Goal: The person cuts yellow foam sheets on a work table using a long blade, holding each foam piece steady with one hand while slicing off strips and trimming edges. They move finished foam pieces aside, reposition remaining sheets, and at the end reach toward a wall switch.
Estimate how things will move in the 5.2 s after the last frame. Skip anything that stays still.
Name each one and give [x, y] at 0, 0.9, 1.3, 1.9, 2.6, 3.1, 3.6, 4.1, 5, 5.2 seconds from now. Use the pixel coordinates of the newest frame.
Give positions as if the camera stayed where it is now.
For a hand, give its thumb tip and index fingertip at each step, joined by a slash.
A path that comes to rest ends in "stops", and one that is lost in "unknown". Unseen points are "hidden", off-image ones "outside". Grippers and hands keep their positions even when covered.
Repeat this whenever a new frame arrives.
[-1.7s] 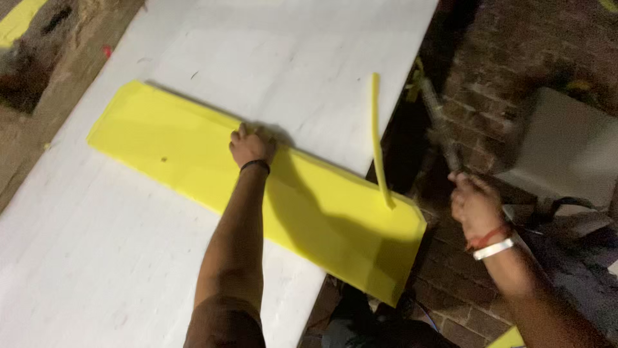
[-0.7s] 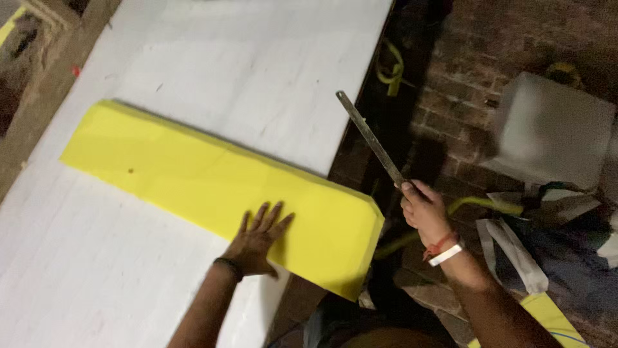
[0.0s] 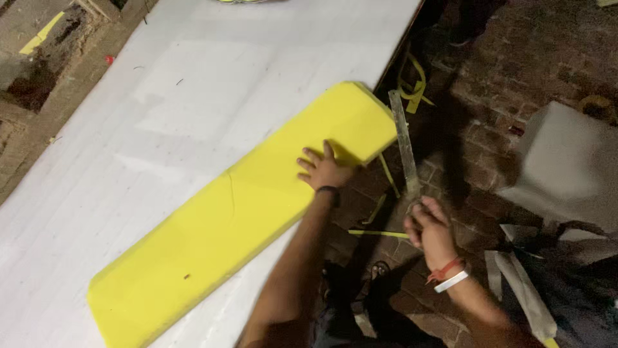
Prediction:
long metal blade: [405, 147] [414, 109] [414, 54] [389, 99] [374, 92] [362, 115] [345, 141] [327, 195] [303, 225] [295, 273]
long yellow foam panel: [241, 215] [292, 171] [300, 160] [294, 170] stops
left hand: [354, 169]/[326, 145] [368, 137]/[346, 111] [358, 134]/[343, 115] [353, 138]/[341, 119] [351, 139]/[339, 120] [297, 234]/[280, 208] [300, 224]/[283, 201] [298, 221]/[281, 199] [255, 285]/[242, 261] [253, 282]/[241, 259]
right hand: [417, 207]/[415, 199] [414, 156]/[405, 156] [403, 95]/[396, 97] [382, 135]/[378, 137] [370, 151]/[367, 142] [356, 171]/[348, 174] [345, 199]/[339, 195] [331, 247]/[331, 235] [304, 289]/[304, 277] [292, 329]/[288, 318]

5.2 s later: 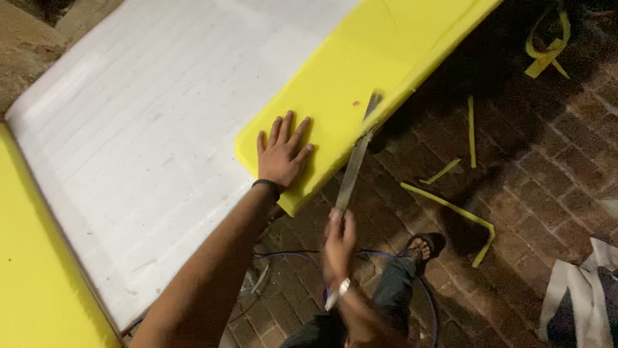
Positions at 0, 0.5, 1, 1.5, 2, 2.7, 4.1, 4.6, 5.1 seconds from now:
long metal blade: [358, 153] [338, 158] [316, 146] [305, 207] [375, 159] [426, 59] outside [150, 38] [54, 149]
long yellow foam panel: [391, 53] [391, 53] [391, 53] [391, 53] [410, 31] [405, 24] outside [107, 21] [107, 21]
left hand: [311, 146]/[306, 119] [290, 128]/[296, 110] [281, 123]/[289, 105] [210, 158]/[229, 148] [307, 195]/[310, 186] [270, 177]/[276, 204] [100, 49]/[103, 55] [168, 129]/[162, 126] [100, 299]/[104, 302]
right hand: [336, 208]/[334, 201] [321, 217]/[315, 211] [304, 224]/[299, 224] [324, 267]/[321, 265] [415, 212]/[407, 216] [428, 129]/[424, 131] outside/[214, 1] [179, 66]/[185, 79] [108, 162]/[117, 169]

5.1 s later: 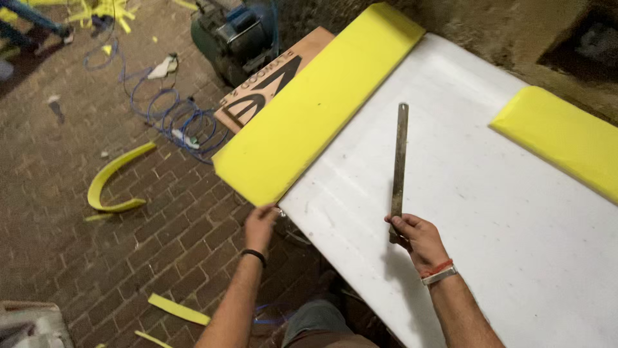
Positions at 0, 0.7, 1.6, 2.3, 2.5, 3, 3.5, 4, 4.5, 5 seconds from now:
long metal blade: [400, 170] [338, 141] outside outside outside outside outside outside outside outside
long yellow foam panel: [319, 104] [331, 124] [446, 282] [466, 304] [469, 306] [469, 306] [470, 321] outside outside outside
left hand: [277, 210]/[274, 205] [282, 211]/[289, 224] outside outside outside outside outside outside outside outside
right hand: [395, 219]/[388, 222] [329, 166]/[326, 168] outside outside outside outside outside outside outside outside

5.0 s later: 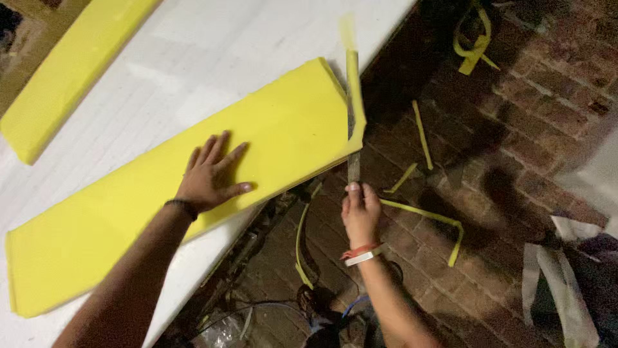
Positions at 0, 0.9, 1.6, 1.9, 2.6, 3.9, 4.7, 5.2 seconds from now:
long metal blade: [353, 126] [411, 58] [375, 114] [394, 52] [344, 150] [324, 167] [311, 126] [312, 121]
long yellow foam panel: [188, 189] [255, 123] [300, 73] [300, 73] [300, 73] [300, 73] [267, 125] [273, 100]
left hand: [262, 185]/[253, 139] [335, 111]/[306, 86] [359, 70]/[332, 50] [351, 71]/[329, 54] [289, 163]/[282, 133] [302, 86]/[311, 75] [274, 214]/[253, 180] [286, 151]/[265, 123]
right hand: [352, 192]/[343, 198] [391, 123]/[383, 127] [356, 159]/[356, 163] [372, 120]/[366, 121] [327, 202]/[323, 201] [301, 219]/[307, 203] [320, 186]/[315, 192] [314, 179]/[310, 184]

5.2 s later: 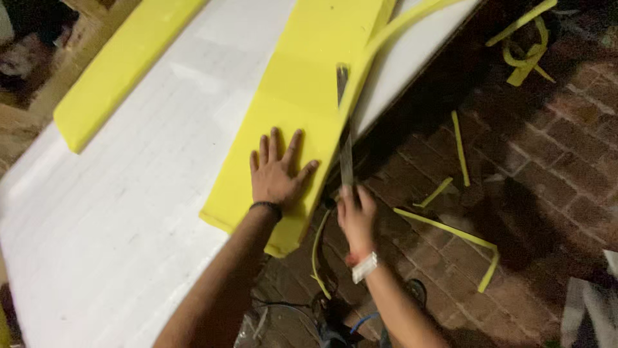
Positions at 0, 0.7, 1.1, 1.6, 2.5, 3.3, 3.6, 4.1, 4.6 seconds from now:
long metal blade: [345, 130] [324, 201] [316, 209] [314, 251] [403, 230] [444, 216] [479, 170] [410, 213] [357, 251]
long yellow foam panel: [309, 97] [309, 97] [309, 97] [309, 97] [334, 103] [377, 94] [380, 89] stops
left hand: [316, 162]/[297, 130] [310, 155]/[297, 127] [305, 150]/[295, 124] [291, 142]/[292, 118] [384, 238]/[371, 166] [422, 191]/[425, 146] [420, 185]/[426, 146] [416, 161]/[430, 141] [419, 149]/[429, 125]
right hand: [343, 191]/[338, 195] [323, 254]/[327, 236] [317, 259]/[317, 260] [314, 299]/[315, 285] [395, 288]/[387, 285] [398, 269]/[407, 263] [409, 247]/[395, 244] [362, 262]/[359, 255] [328, 286]/[323, 277]

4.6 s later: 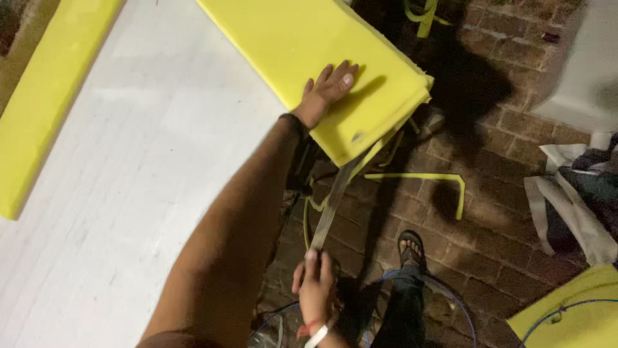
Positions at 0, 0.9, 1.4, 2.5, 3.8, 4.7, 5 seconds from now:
long metal blade: [334, 196] [333, 261] [378, 225] outside [227, 203] [144, 251] outside
short yellow foam strip: [386, 126] [376, 113] [288, 269] outside outside stops
left hand: [352, 79]/[355, 64] [362, 123]/[358, 108] [288, 299]/[280, 292] outside outside outside outside
right hand: [320, 235]/[313, 232] [355, 287]/[358, 291] [419, 228]/[429, 233] outside [279, 177]/[286, 179] [179, 207]/[186, 200] [157, 301]/[163, 291]

